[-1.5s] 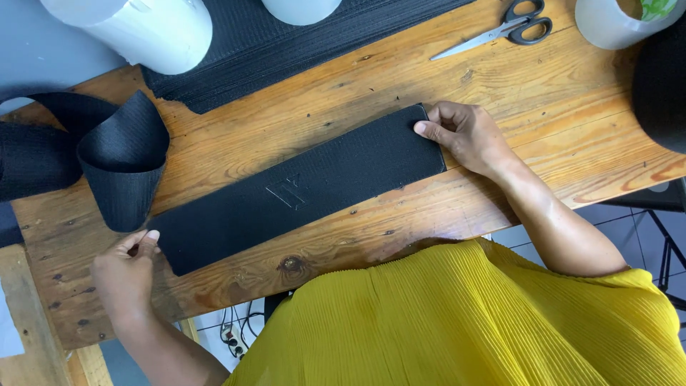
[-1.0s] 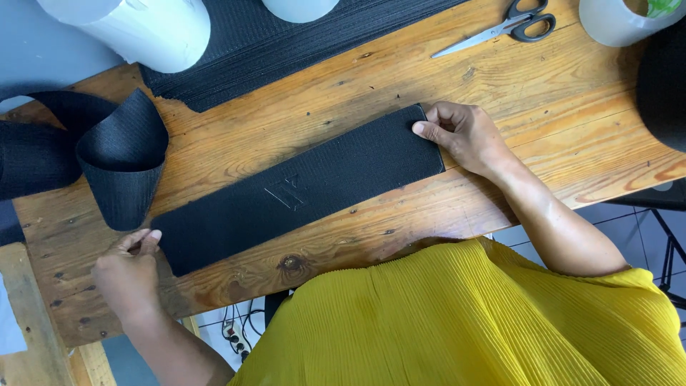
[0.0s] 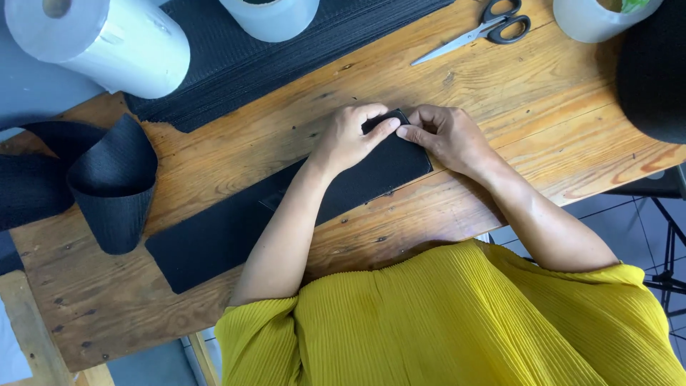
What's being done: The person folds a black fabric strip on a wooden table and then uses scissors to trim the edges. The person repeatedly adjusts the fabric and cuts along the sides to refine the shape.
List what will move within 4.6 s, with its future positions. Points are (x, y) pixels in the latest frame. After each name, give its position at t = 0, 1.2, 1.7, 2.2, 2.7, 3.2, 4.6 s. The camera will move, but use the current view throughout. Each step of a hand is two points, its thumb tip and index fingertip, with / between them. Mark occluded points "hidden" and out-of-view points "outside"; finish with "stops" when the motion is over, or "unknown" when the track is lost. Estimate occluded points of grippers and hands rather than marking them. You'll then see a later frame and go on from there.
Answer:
flat black fabric strip: (292, 199) (286, 201) (287, 199) (287, 200) (288, 201) (290, 201) (291, 172)
left hand: (395, 117)/(390, 117) (396, 117)/(385, 124) (398, 119)/(385, 125) (399, 122)/(386, 106) (399, 120)/(383, 124) (396, 115)/(385, 113) (409, 107)/(404, 88)
right hand: (400, 132)/(407, 135) (413, 154)/(424, 159) (412, 155)/(421, 160) (472, 68)/(472, 63) (405, 147)/(422, 159) (405, 142)/(424, 156) (419, 131)/(438, 150)

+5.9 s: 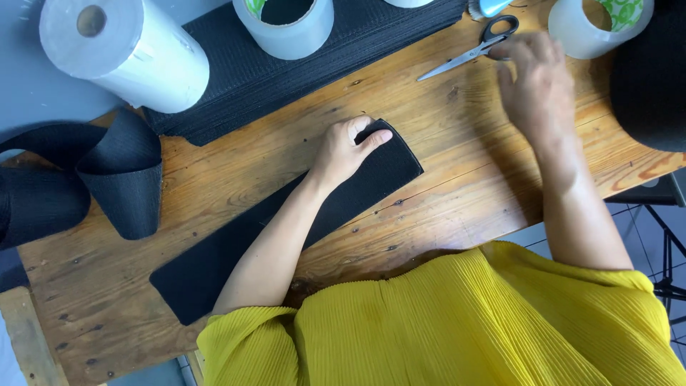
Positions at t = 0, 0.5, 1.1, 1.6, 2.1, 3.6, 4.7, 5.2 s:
black-handled scissors: (479, 50) (465, 64) (462, 65) (462, 65) (464, 64) (447, 143) (441, 171) (428, 144)
left hand: (389, 131)/(377, 136) (389, 132)/(380, 126) (389, 130)/(377, 136) (393, 130)/(374, 140) (392, 136)/(372, 145) (388, 134)/(373, 139) (386, 138)/(375, 131) (387, 137)/(358, 147)
right hand: (501, 67)/(494, 53) (493, 84)/(493, 75) (403, 165)/(414, 174) (406, 160)/(413, 173) (492, 84)/(485, 50) (439, 180)/(455, 171) (448, 208)/(456, 206) (436, 186)/(445, 159)

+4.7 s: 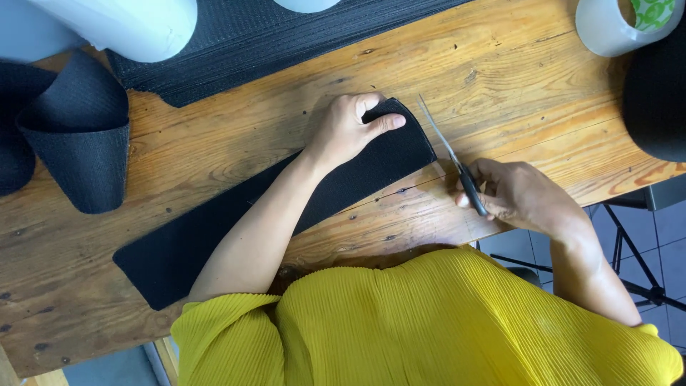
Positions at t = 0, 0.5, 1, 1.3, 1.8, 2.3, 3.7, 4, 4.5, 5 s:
flat black fabric strip: (281, 202) (279, 202) (279, 200) (279, 200) (280, 198) (285, 197) (291, 195) stops
black-handled scissors: (457, 163) (446, 131) (434, 123) (433, 122) (444, 136) (458, 186) (452, 187) (451, 185) (450, 186) (448, 177)
left hand: (403, 121)/(386, 110) (404, 120)/(368, 127) (403, 121)/(399, 116) (402, 123)/(399, 113) (402, 121)/(398, 114) (404, 119)/(395, 106) (406, 118)/(387, 124) (407, 118)/(392, 122) (405, 118)/(383, 126) (396, 111)/(376, 116)
right hand: (457, 202)/(464, 200) (447, 178)/(457, 149) (440, 168)/(457, 141) (438, 167)/(444, 130) (451, 180)/(469, 159) (461, 230)/(473, 224) (449, 234)/(467, 220) (448, 232)/(470, 220) (446, 229)/(458, 208) (447, 221)/(453, 197)

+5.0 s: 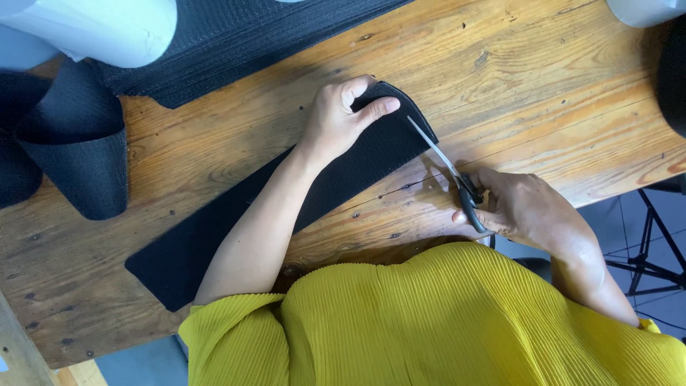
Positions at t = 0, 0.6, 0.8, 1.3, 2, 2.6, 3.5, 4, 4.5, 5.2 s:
flat black fabric strip: (287, 193) (288, 171) (285, 169) (287, 168) (285, 168) (286, 170) (287, 167) stops
black-handled scissors: (454, 173) (447, 114) (443, 103) (445, 112) (443, 108) (440, 108) stops
left hand: (396, 104)/(376, 109) (380, 57)/(334, 74) (374, 52)/(332, 71) (372, 53)/(324, 69) (372, 52)/(326, 70) (371, 54)/(326, 71) (370, 50)/(328, 70) (370, 49)/(344, 67) (369, 48)/(361, 53) (370, 52)/(334, 70)
right hand: (454, 219)/(461, 191) (456, 159)/(450, 108) (453, 157)/(476, 120) (453, 159)/(448, 110) (448, 157)/(472, 132) (444, 156)/(469, 135) (441, 158)/(466, 133) (439, 158)/(458, 132) (440, 157)/(470, 133) (443, 153)/(463, 129)

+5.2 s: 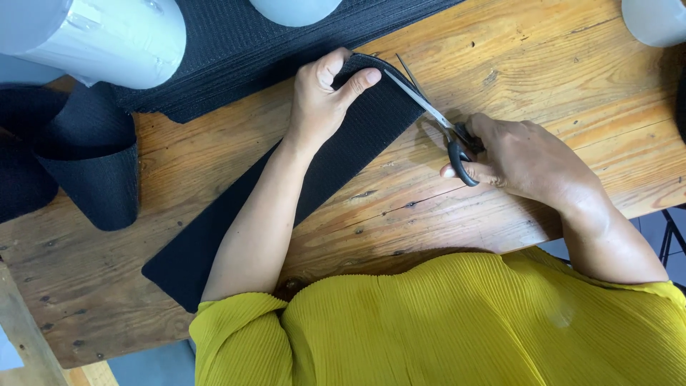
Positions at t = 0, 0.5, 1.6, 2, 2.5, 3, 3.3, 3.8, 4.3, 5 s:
left hand: (376, 73)/(340, 89) (376, 73)/(367, 76) (377, 73)/(351, 88) (377, 73)/(367, 78) (377, 71)/(364, 79) (377, 72)/(369, 74) (380, 74)/(353, 88) (380, 74)/(373, 72) (380, 74)/(377, 70) (380, 76)/(360, 87)
right hand: (449, 173)/(471, 148) (444, 174)/(471, 149) (449, 168)/(465, 135) (451, 170)/(485, 148) (449, 168)/(475, 148) (451, 167)/(479, 150) (446, 170)/(448, 125) (444, 171)/(473, 147) (449, 162)/(483, 146) (443, 162)/(474, 142)

